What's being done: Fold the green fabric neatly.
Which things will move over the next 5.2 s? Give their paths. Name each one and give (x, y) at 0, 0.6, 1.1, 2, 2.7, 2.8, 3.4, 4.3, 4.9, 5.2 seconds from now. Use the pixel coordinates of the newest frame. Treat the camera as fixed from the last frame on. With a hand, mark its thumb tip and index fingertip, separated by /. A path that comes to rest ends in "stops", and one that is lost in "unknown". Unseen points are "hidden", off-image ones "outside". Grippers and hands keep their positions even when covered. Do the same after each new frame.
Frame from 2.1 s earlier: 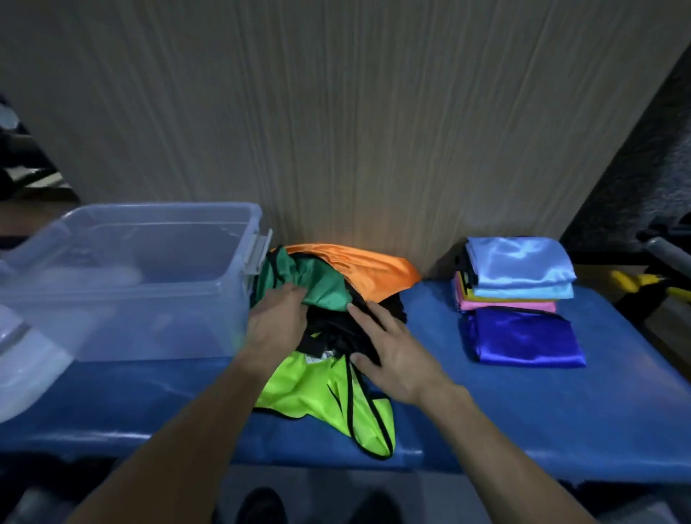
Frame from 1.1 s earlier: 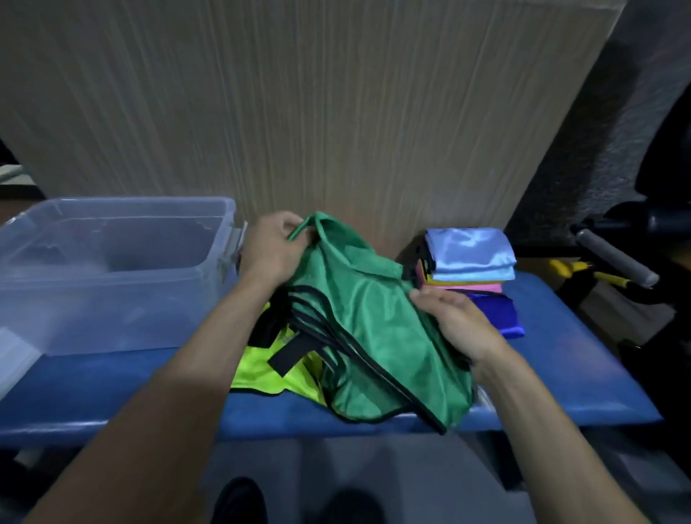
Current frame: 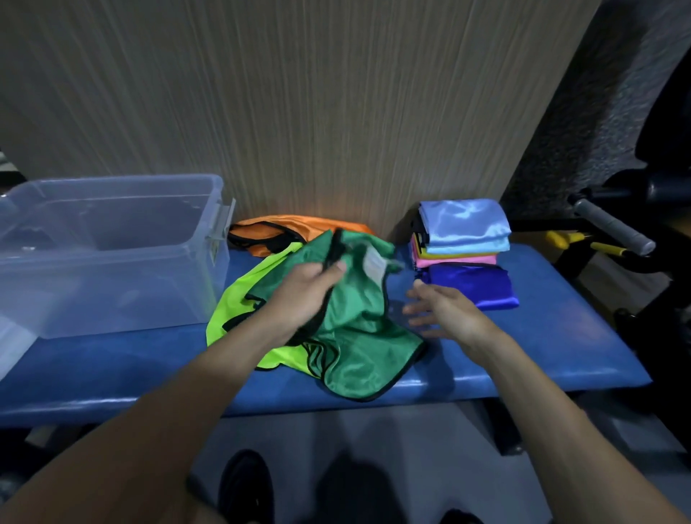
green fabric vest with black trim: (351, 319) (338, 300) (334, 294) (331, 297) (339, 301) (340, 301) (342, 290) (329, 289) (335, 280) (332, 270)
left hand: (349, 264)/(342, 291) (286, 232)/(279, 220) (350, 278)/(347, 258) (336, 251)/(344, 250) (362, 263)/(360, 271) (361, 262)/(358, 269) (329, 246)/(332, 252) (309, 229)/(317, 232) (301, 229)/(296, 218) (289, 221)/(285, 203)
right hand: (412, 283)/(405, 300) (398, 280)/(400, 265) (381, 240)/(375, 224) (366, 279)/(362, 276) (359, 289)/(364, 284) (359, 290)/(363, 285) (401, 295)/(401, 287) (380, 325)/(403, 304) (398, 281)/(397, 266) (414, 255)/(411, 249)

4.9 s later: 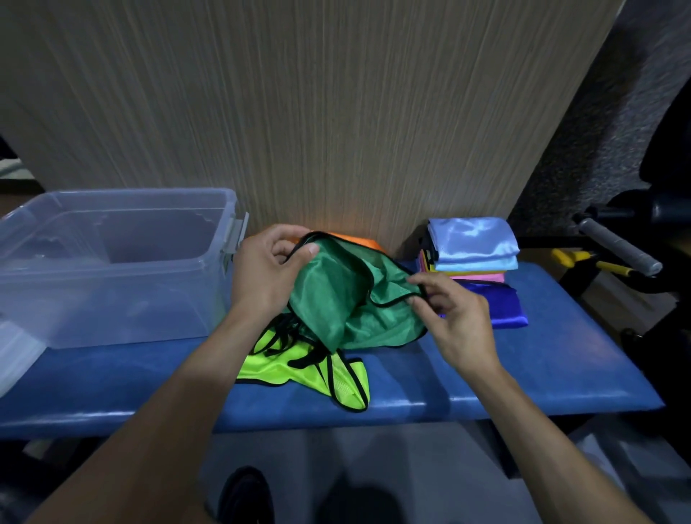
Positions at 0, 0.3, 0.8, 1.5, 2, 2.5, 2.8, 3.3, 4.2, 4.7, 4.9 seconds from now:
green fabric vest with black trim: (348, 297) (346, 287) (332, 68) (373, 170) (408, 182) (380, 209) (407, 231) (378, 249) (393, 241) (390, 290) (378, 313)
left hand: (316, 246)/(311, 234) (305, 238)/(302, 220) outside outside outside outside outside outside outside outside/(279, 0) outside
right hand: (410, 299)/(409, 284) (426, 273)/(424, 268) outside outside outside outside outside outside outside (572, 20)/outside outside

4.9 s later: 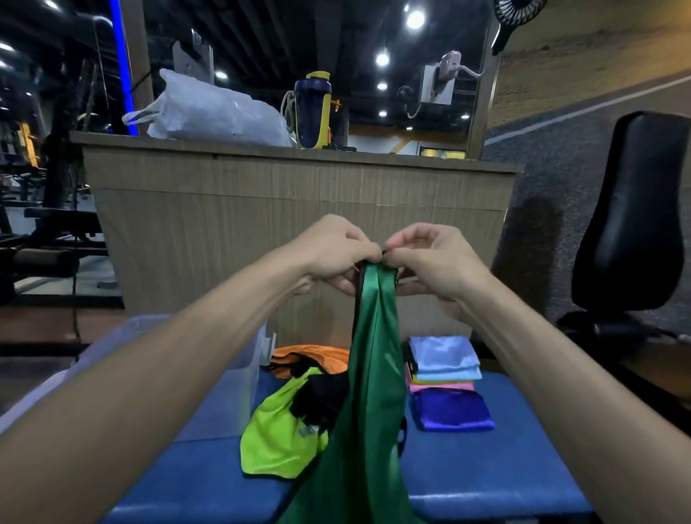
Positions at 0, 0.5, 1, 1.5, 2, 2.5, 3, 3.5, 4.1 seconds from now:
green fabric vest with black trim: (367, 400) (364, 413) (361, 417) (362, 428) (355, 435) (360, 424) (344, 437) (348, 430) (346, 420)
left hand: (378, 257)/(377, 263) (378, 257)/(381, 260) (376, 257)/(385, 246) (388, 293)/(376, 295) (375, 304)/(375, 312) (365, 274)/(362, 266) (377, 264)/(369, 267) (365, 281)/(372, 268) (359, 282)/(366, 249)
right hand: (381, 262)/(386, 251) (381, 267)/(388, 253) (377, 280)/(386, 261) (392, 258)/(393, 247) (378, 268)/(385, 263) (386, 265)/(389, 258) (355, 284)/(376, 272) (381, 290)/(377, 278) (379, 273)/(384, 259)

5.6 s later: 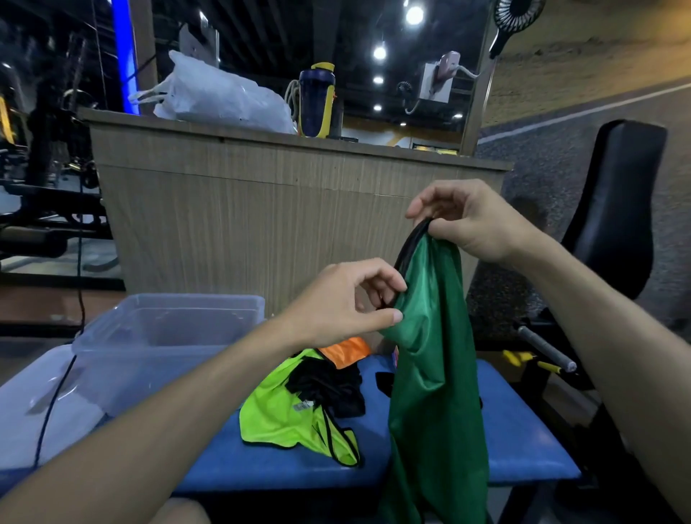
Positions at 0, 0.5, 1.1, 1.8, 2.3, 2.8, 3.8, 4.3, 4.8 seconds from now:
green fabric vest with black trim: (435, 384) (406, 380) (416, 373) (379, 357) (366, 397) (378, 379) (552, 382) (388, 359) (351, 367)
left hand: (400, 315)/(401, 291) (400, 296)/(391, 293) (377, 298)/(376, 284) (366, 195)/(352, 197) (369, 223)/(350, 227) (371, 232)/(357, 248) (570, 268)/(571, 275) (333, 279)/(337, 279) (330, 264)/(332, 261)
right hand: (431, 228)/(411, 219) (431, 230)/(412, 220) (448, 241)/(432, 230) (451, 240)/(436, 222) (442, 260)/(425, 253) (430, 267)/(433, 281) (588, 242)/(594, 247) (366, 268)/(370, 271) (372, 261)/(376, 262)

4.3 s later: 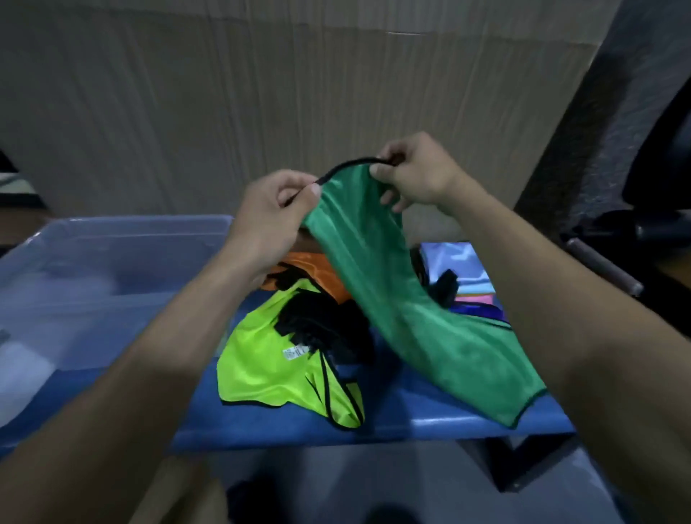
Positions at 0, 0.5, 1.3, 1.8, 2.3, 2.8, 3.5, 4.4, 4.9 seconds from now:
green fabric vest with black trim: (405, 308) (348, 326) outside (424, 349) (408, 373) (367, 359) (382, 364) (392, 365) (404, 358)
left hand: (317, 190)/(322, 190) (307, 164)/(310, 158) outside (292, 302)/(302, 305) (312, 329)/(312, 311) (456, 394)/(452, 381) (519, 397)/(514, 398) (556, 426)/(555, 399) (591, 356)/(576, 362)
right hand: (374, 169)/(379, 174) (381, 157)/(389, 157) outside (313, 270)/(313, 268) (337, 298)/(328, 284) (598, 395)/(592, 385) (588, 375)/(592, 399) (585, 358)/(583, 381) (600, 362)/(587, 374)

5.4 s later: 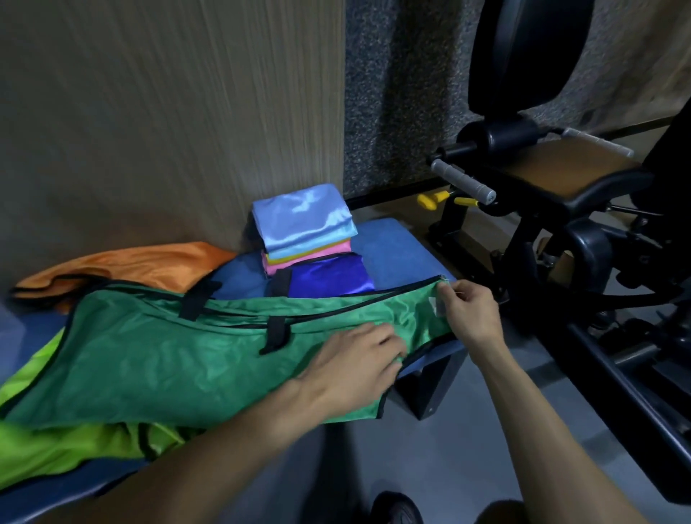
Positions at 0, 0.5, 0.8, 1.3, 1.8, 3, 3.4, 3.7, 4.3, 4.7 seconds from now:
green fabric vest with black trim: (232, 362) (231, 363) (255, 366) (251, 366) (296, 358) (225, 360) (221, 361) (231, 355) (226, 360) (203, 385)
left hand: (397, 361)/(399, 355) (324, 347)/(334, 332) (274, 322)/(280, 305) (292, 317)/(297, 302) (342, 354)/(348, 323) (118, 263)/(138, 303) (148, 288)/(130, 310) (137, 285)/(131, 296) (145, 297)/(135, 289) (93, 340)/(77, 320)
right hand: (443, 282)/(438, 304) (435, 301)/(439, 313) (437, 298)/(441, 312) (439, 283)/(439, 307) (491, 267)/(488, 284) (128, 306)/(129, 315) (239, 301)/(232, 286) (280, 297)/(281, 283) (287, 321)/(292, 329) (267, 347)/(271, 347)

